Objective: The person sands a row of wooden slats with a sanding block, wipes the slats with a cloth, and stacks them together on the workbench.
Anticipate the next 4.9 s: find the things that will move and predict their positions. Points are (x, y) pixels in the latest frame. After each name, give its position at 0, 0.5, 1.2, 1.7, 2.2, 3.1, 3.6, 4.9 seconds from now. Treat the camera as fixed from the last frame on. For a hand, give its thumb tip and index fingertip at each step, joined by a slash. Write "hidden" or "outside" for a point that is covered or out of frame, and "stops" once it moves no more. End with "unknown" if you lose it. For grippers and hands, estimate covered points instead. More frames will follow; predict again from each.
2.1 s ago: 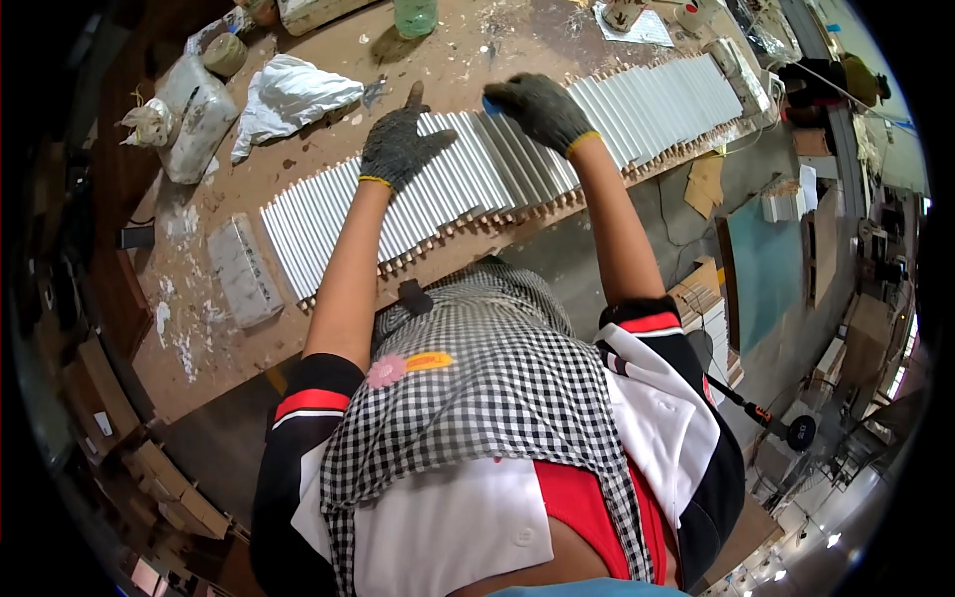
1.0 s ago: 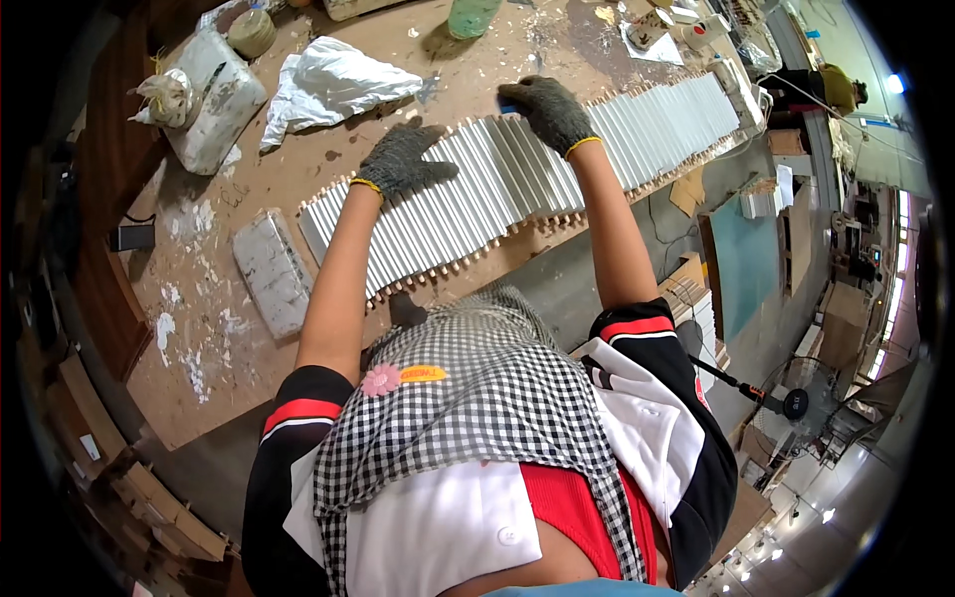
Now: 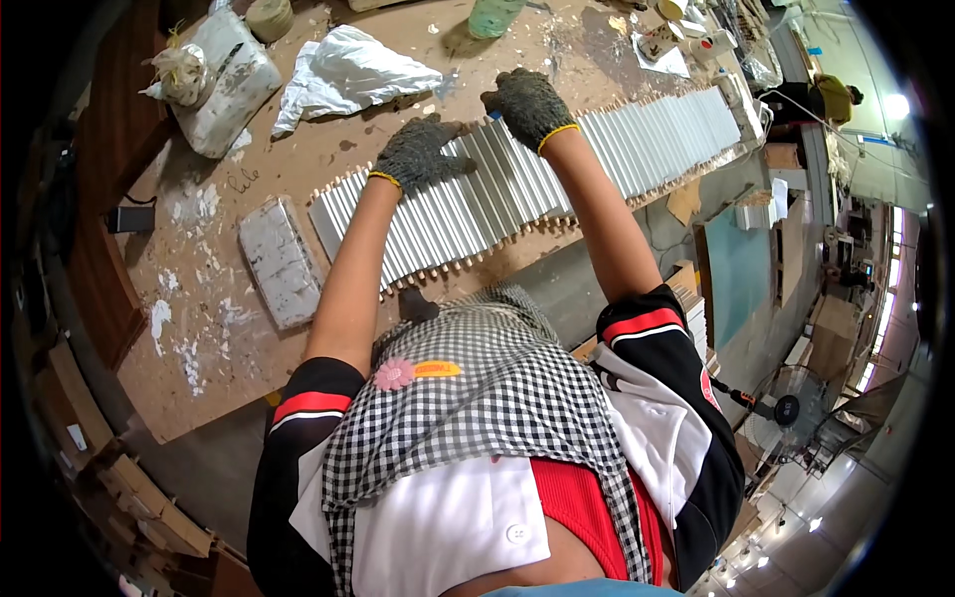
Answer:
blue sanding block: (494, 113) (489, 111) (447, 141) (425, 138) (427, 131) (376, 146) (352, 167) (377, 227)
left hand: (482, 171)/(461, 128) (472, 169)/(441, 113) (371, 202)/(316, 178) (375, 197)/(313, 175) unknown
right hand: (499, 106)/(493, 105) (496, 103)/(488, 102) (456, 129)/(447, 132) (436, 126)/(421, 127) (440, 122)/(421, 120) (383, 133)/(370, 134) (357, 158)/(352, 163) (397, 227)/(378, 209)

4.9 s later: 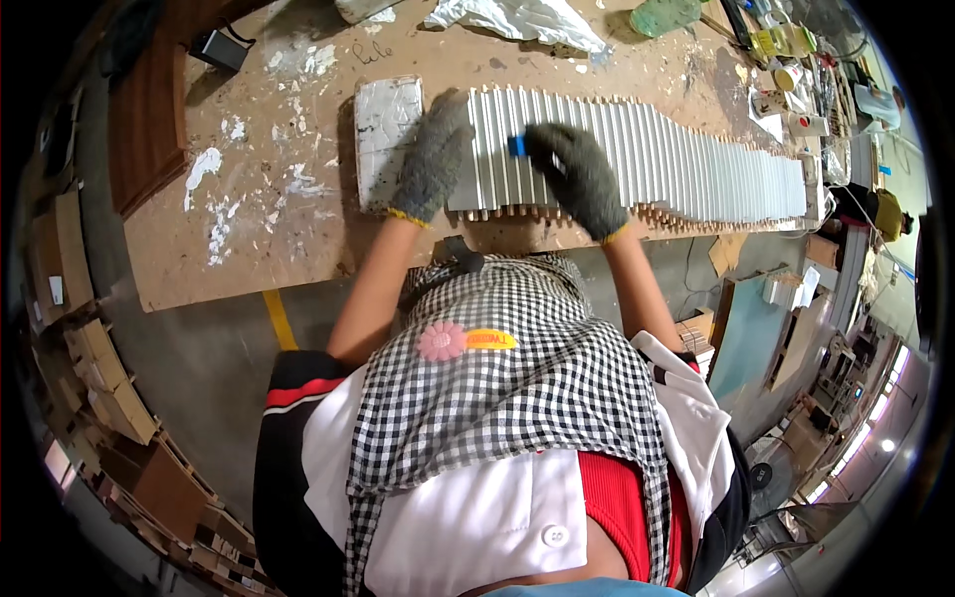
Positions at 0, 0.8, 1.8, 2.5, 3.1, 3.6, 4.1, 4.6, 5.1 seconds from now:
blue sanding block: (518, 146) (470, 225) (472, 230) (486, 237) (567, 241) (598, 228) (615, 216) (636, 220) (631, 203)
left hand: (472, 129)/(464, 95) (501, 116)/(493, 78) (503, 118)/(496, 79) (506, 120)/(500, 81) (518, 120)/(508, 73) (560, 141)/(567, 94) (564, 143)/(567, 96) (567, 130)/(562, 89) (558, 123)/(549, 86)
right hand: (536, 154)/(528, 129) (490, 244)/(484, 228) (487, 234)/(485, 225) (502, 253)/(501, 240) (576, 257)/(583, 237) (598, 248)/(614, 232) (619, 234)/(629, 217) (635, 237)/(648, 221) (633, 218)/(646, 204)

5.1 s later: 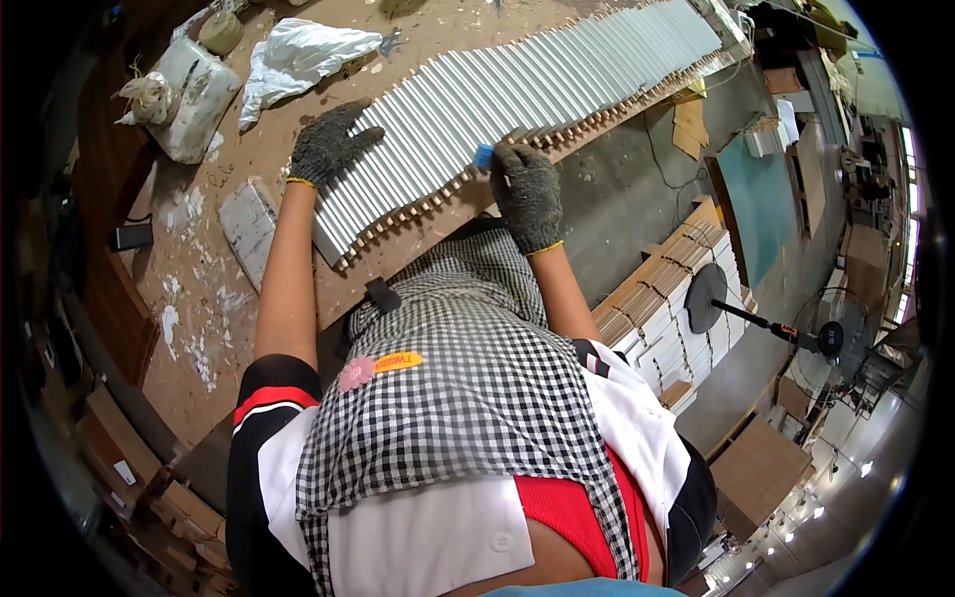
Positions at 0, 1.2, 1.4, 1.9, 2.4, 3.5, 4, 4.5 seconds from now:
blue sanding block: (485, 157) (560, 148) (553, 144) (579, 127) (608, 117) (643, 111) (666, 88) (680, 78)
left hand: (382, 133)/(364, 104) (364, 137)/(345, 112) (364, 138)/(345, 111) (359, 138)/(344, 109) (346, 133)/(336, 101) (340, 139)/(328, 111) (343, 140)/(330, 112) (320, 154)/(323, 116)
right hand: (497, 169)/(500, 148) (566, 167)/(578, 146) (566, 162)/(574, 139) (583, 148)/(594, 124) (615, 139)/(623, 116) (650, 127)/(655, 108) (675, 106)/(676, 89) (687, 92)/(689, 75)

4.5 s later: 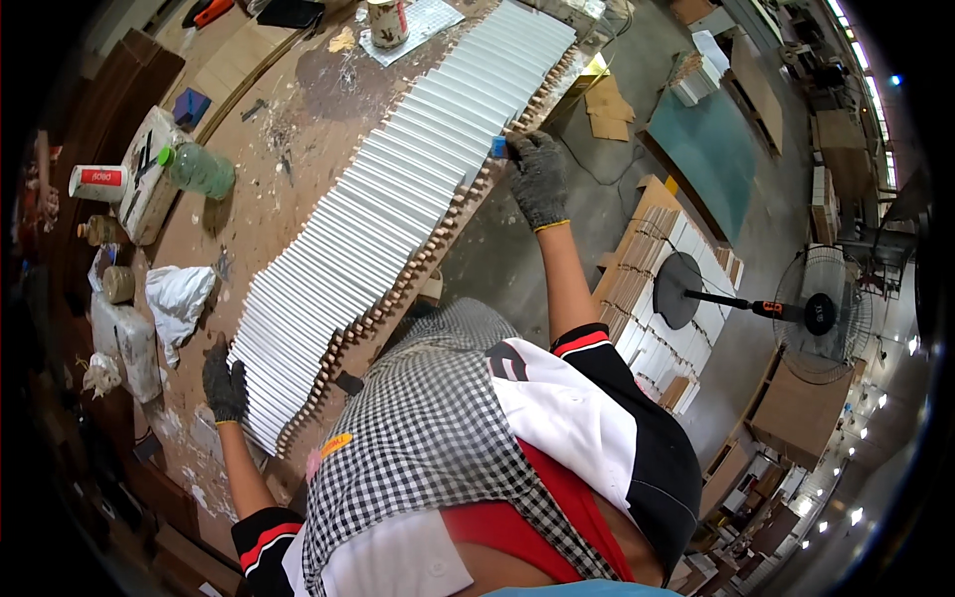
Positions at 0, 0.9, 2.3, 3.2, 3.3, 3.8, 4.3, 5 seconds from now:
blue sanding block: (500, 146) (552, 97) (567, 60) (572, 49) (583, 51) (580, 45) (506, 5) (476, 4)
right hand: (514, 159)/(510, 138) (554, 110)/(563, 97) (567, 74)/(579, 60) (570, 61)/(584, 49) (577, 57)/(591, 51) (576, 48)/(589, 43) (504, 5)/(509, 1) (475, 11)/(482, 6)

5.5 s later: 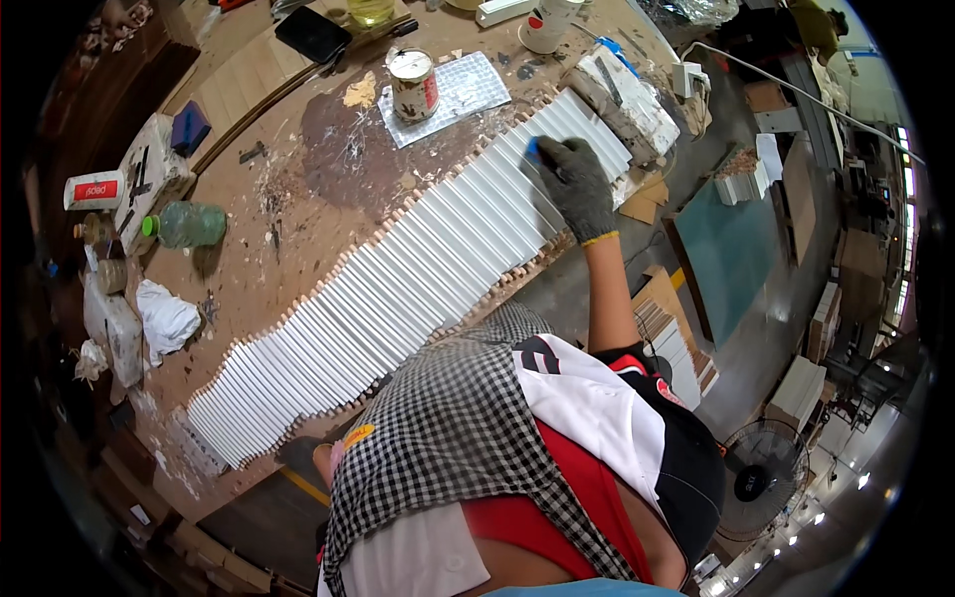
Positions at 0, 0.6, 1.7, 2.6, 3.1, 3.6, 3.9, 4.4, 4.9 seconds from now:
blue sanding block: (533, 148) (495, 128) (469, 169) (435, 176) (480, 84) stops
white cloth: (167, 318) (167, 318) (167, 318) (167, 318) (167, 318) (166, 305) (166, 305) (242, 387) (230, 326)
right hand: (543, 163)/(543, 144) (498, 122)/(494, 124) (477, 164)/(468, 162) (441, 175)/(436, 169) (473, 91)/(489, 87) (496, 190)/(491, 168) (374, 292)/(358, 268) (243, 365)/(230, 347) (197, 310)/(203, 292)

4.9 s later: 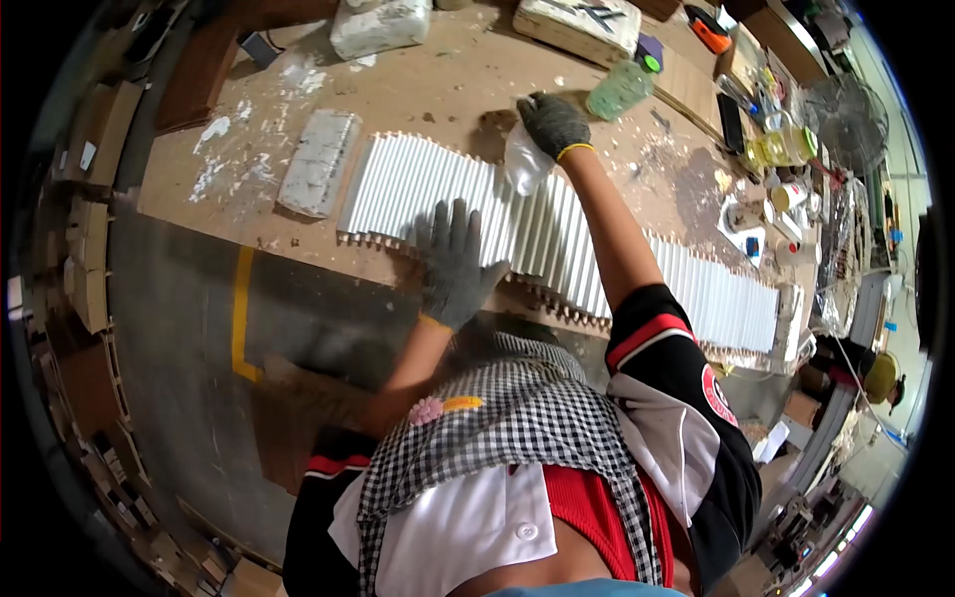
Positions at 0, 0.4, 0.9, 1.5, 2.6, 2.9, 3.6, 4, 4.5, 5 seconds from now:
white cloth: (527, 155) (430, 179) (413, 123) (367, 237) (455, 337) (456, 333) (441, 325) (413, 290) (424, 287) (427, 300)
bunch of white wooden slats: (380, 187) (380, 187) (380, 187) (380, 187) (368, 182) (375, 184) (368, 215) (373, 224) stops
left hand: (505, 267)/(472, 210) (410, 250)/(353, 219) (461, 281)/(430, 233) (404, 238)/(370, 220) (386, 227)/(335, 199) (412, 225)/(339, 199) (340, 249)/(351, 241) (378, 277)/(341, 251) (388, 276)/(325, 267) (388, 275)/(331, 258)
right hand: (517, 108)/(524, 109) (412, 246)/(409, 208) (434, 93)/(432, 75) (379, 216)/(364, 201) (442, 317)/(435, 310) (443, 315)/(435, 307) (434, 302)/(420, 284) (422, 288)/(402, 251) (432, 284)/(413, 256) (428, 294)/(412, 269)

